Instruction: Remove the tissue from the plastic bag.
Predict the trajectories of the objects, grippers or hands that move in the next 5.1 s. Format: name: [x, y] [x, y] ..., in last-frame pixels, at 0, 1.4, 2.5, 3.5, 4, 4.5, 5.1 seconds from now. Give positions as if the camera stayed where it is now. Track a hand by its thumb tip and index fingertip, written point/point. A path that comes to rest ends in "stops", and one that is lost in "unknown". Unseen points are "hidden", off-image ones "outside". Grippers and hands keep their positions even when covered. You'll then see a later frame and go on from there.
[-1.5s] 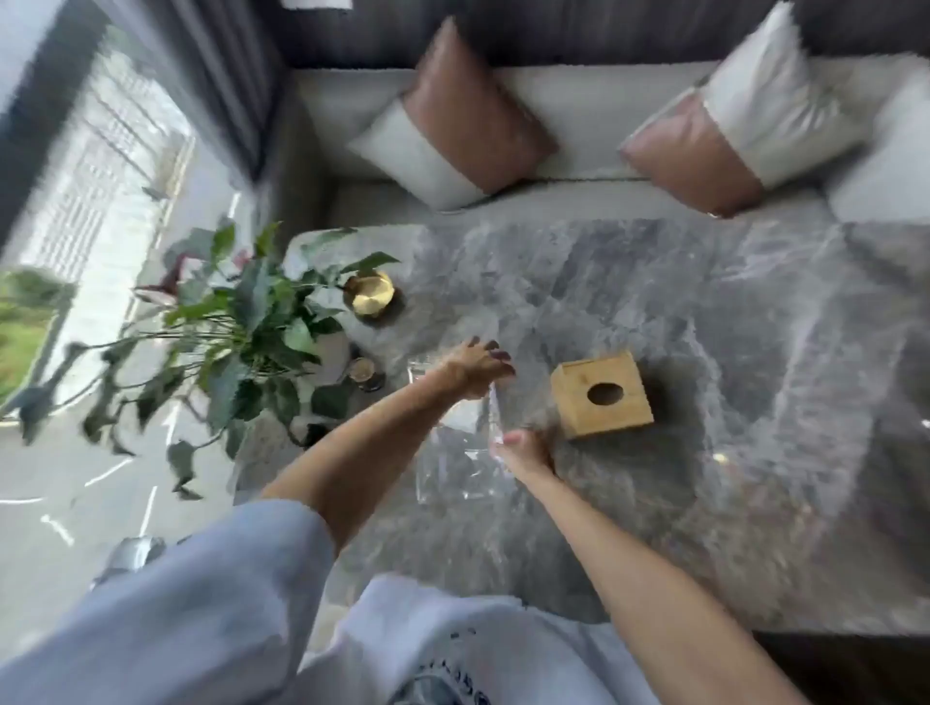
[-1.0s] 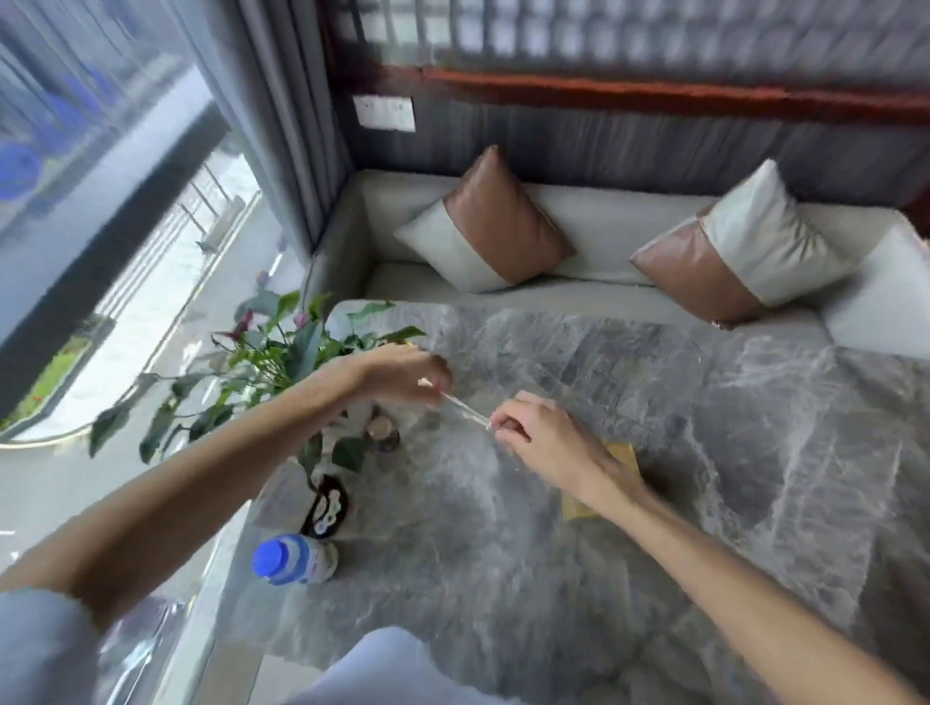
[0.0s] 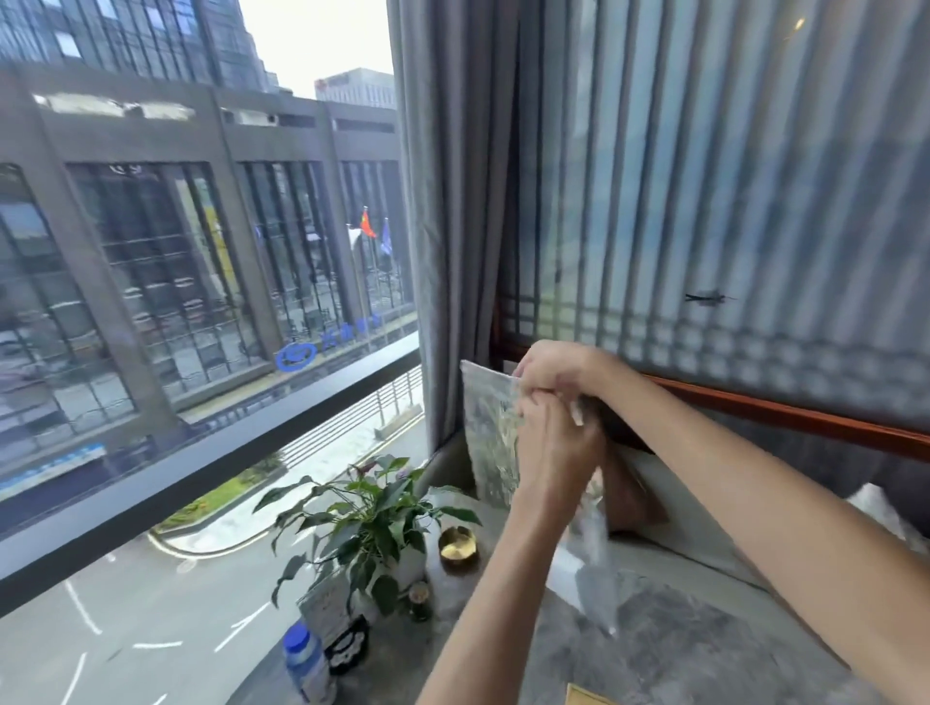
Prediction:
clear plastic bag: [530, 487] [466, 327] [363, 352] [457, 347] [494, 370] [478, 381] [465, 441]
white tissue stack: [578, 586] [470, 383] [357, 426] [484, 418] [512, 461] [497, 463] [452, 520]
left hand: [588, 408]/[553, 397] [451, 236]/[464, 245] [366, 281]/[381, 270] [455, 250]/[464, 203] [511, 210]/[515, 201] [496, 260]/[500, 255] [507, 343]/[502, 352]
right hand: [531, 397]/[526, 400] [471, 248]/[473, 244] [376, 180]/[385, 172] [466, 268]/[476, 237] [523, 298]/[535, 262] [502, 324]/[523, 280] [574, 375]/[559, 349]

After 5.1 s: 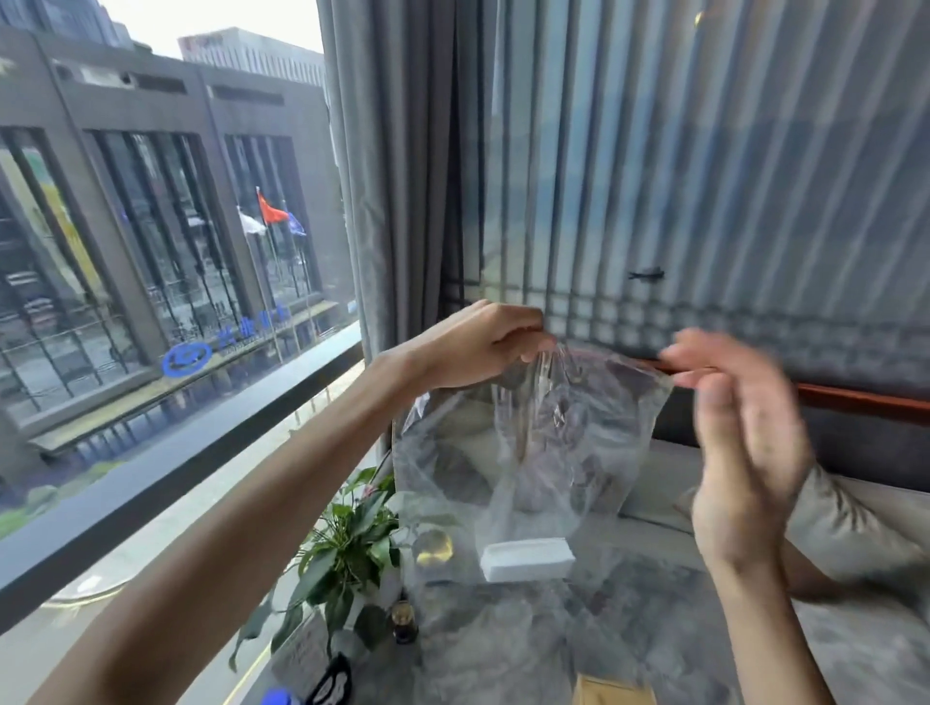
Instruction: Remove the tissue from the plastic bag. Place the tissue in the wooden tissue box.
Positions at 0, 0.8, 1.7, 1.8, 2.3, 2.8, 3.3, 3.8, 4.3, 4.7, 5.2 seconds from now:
clear plastic bag: [523, 458] [442, 534] outside outside outside outside [489, 590] [521, 601] [485, 676] outside outside
white tissue stack: [527, 560] [463, 619] outside outside outside outside [588, 477] [686, 541] outside outside outside
left hand: [546, 334]/[531, 344] [477, 418]/[458, 424] outside outside outside [497, 637]/[491, 638] [486, 491]/[485, 490] [497, 567]/[503, 557] outside outside outside
right hand: [697, 371]/[671, 340] [498, 517]/[485, 508] outside outside outside outside [607, 479]/[579, 458] [690, 538]/[670, 521] outside outside outside

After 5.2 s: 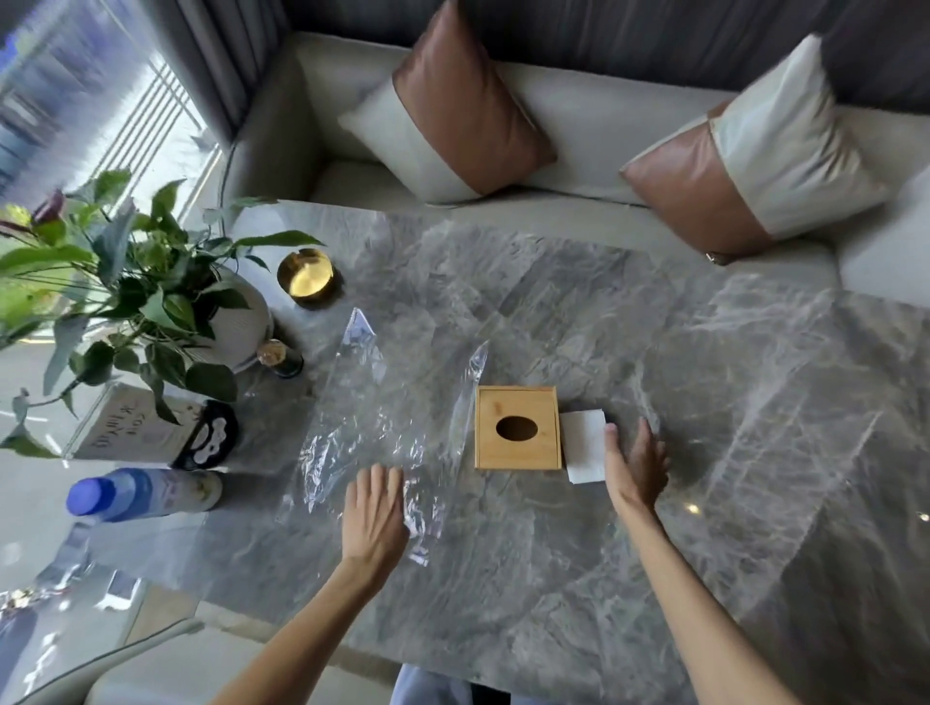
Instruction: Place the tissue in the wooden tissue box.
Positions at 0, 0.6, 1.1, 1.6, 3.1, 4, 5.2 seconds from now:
white tissue stack: [584, 445] [584, 445] [584, 445] [584, 445] [592, 442] [676, 504] [701, 566]
wooden tissue box: [517, 427] [475, 457] [510, 550] [509, 549] [500, 544] stops
left hand: [377, 527]/[392, 494] [445, 464]/[462, 441] [460, 579]/[469, 525] [466, 577]/[473, 528] [597, 455]/[577, 459] [651, 509]/[647, 472] [668, 553]/[660, 539]
right hand: [607, 428]/[638, 424] [512, 450]/[501, 435] [547, 551]/[541, 535] [545, 637]/[536, 551] [608, 467]/[604, 468] [673, 519]/[704, 475] [718, 561]/[696, 541]

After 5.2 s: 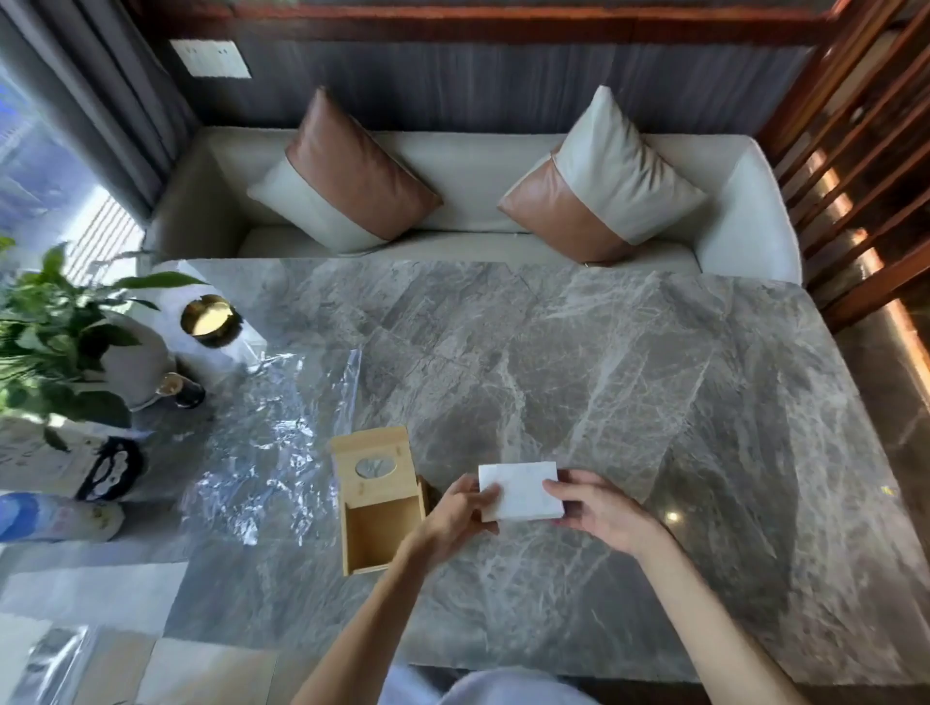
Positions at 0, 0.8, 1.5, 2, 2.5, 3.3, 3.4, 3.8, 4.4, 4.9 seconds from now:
white tissue stack: [520, 491] [438, 518] [349, 536] [359, 550] [353, 547] [362, 525] [362, 525] hidden hidden hidden
wooden tissue box: [382, 520] [391, 518] [390, 516] [400, 518] [400, 512] [390, 509] [391, 501] [396, 502] [405, 477] [439, 354]
left hand: [500, 490]/[503, 484] [344, 545]/[349, 524] [342, 541]/[358, 523] [344, 549]/[353, 535] [341, 554]/[349, 540] [328, 470]/[355, 458] [320, 454]/[352, 446] [352, 501]/[355, 473] [365, 480]/[373, 458] [392, 361]/[411, 339]
right hand: [543, 490]/[533, 480] [465, 511]/[440, 503] [392, 525]/[373, 507] [382, 539]/[387, 517] [378, 546]/[384, 523] [427, 439]/[423, 447] [424, 429]/[421, 437] [406, 483]/[417, 449] [422, 485]/[412, 456] [459, 358]/[466, 334]

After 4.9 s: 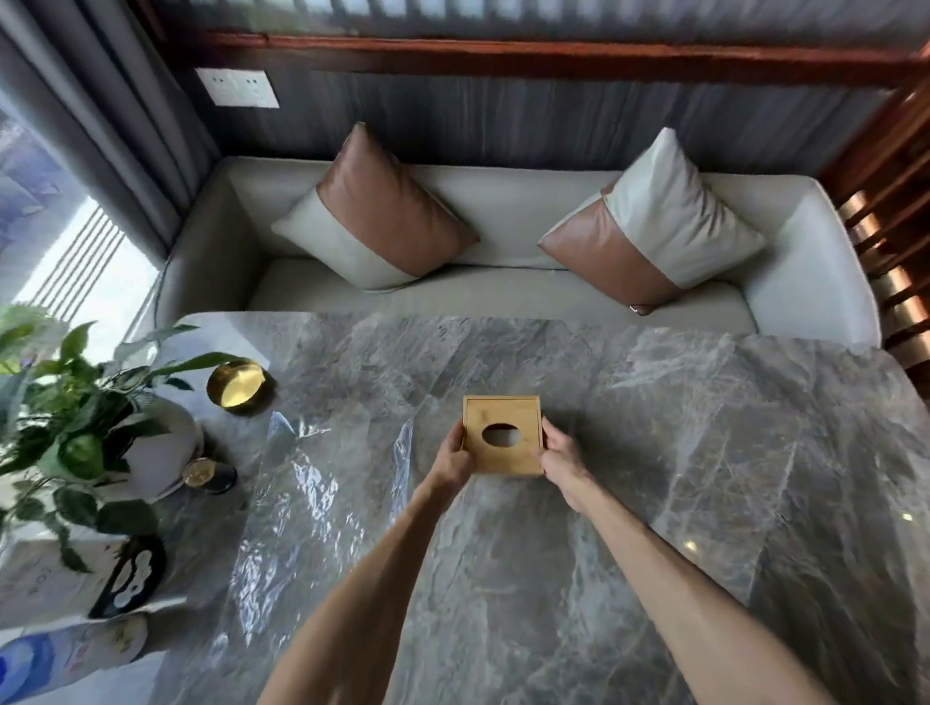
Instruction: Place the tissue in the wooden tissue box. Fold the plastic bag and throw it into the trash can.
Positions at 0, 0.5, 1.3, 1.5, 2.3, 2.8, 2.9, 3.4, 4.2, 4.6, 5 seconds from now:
clear plastic bag: [312, 523] [312, 523] [336, 558] [391, 546] hidden hidden hidden hidden hidden hidden hidden
left hand: [467, 466]/[479, 427] [338, 446]/[347, 431] [287, 587]/[269, 585] [343, 557]/[348, 542] unknown
right hand: [534, 451]/[537, 418] [493, 436]/[484, 423] [371, 520]/[359, 511] [403, 505]/[382, 498] unknown

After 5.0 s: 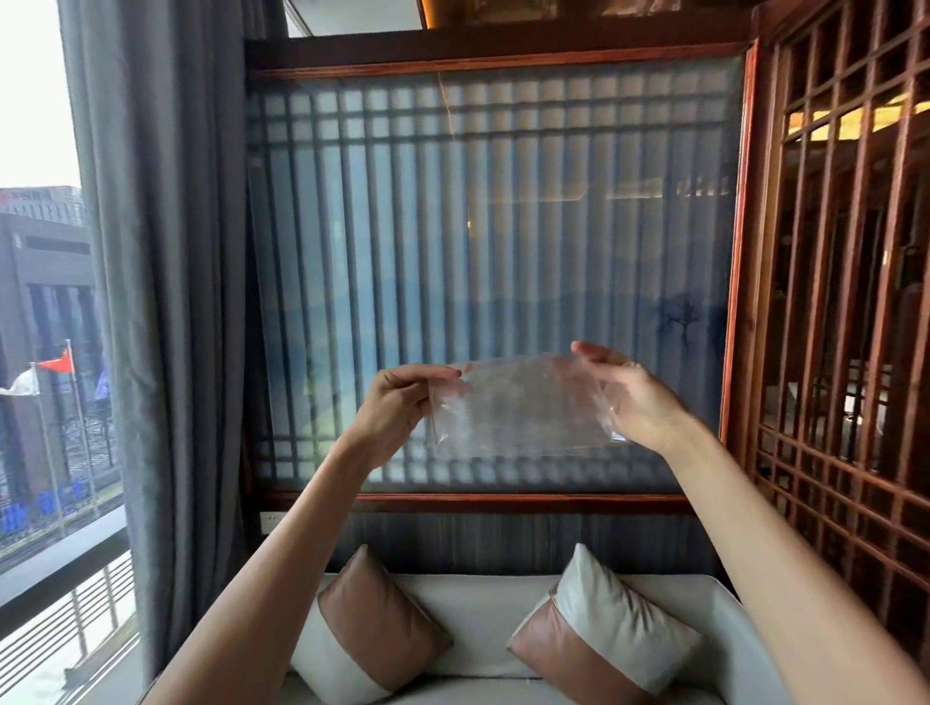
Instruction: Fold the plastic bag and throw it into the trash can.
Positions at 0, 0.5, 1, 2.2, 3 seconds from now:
clear plastic bag: [523, 407] [497, 430] [475, 402] hidden outside
left hand: [430, 391]/[457, 381] [405, 475]/[428, 434] [448, 403]/[442, 389] unknown
right hand: [582, 363]/[574, 347] [504, 373]/[478, 341] [492, 392]/[514, 343] unknown

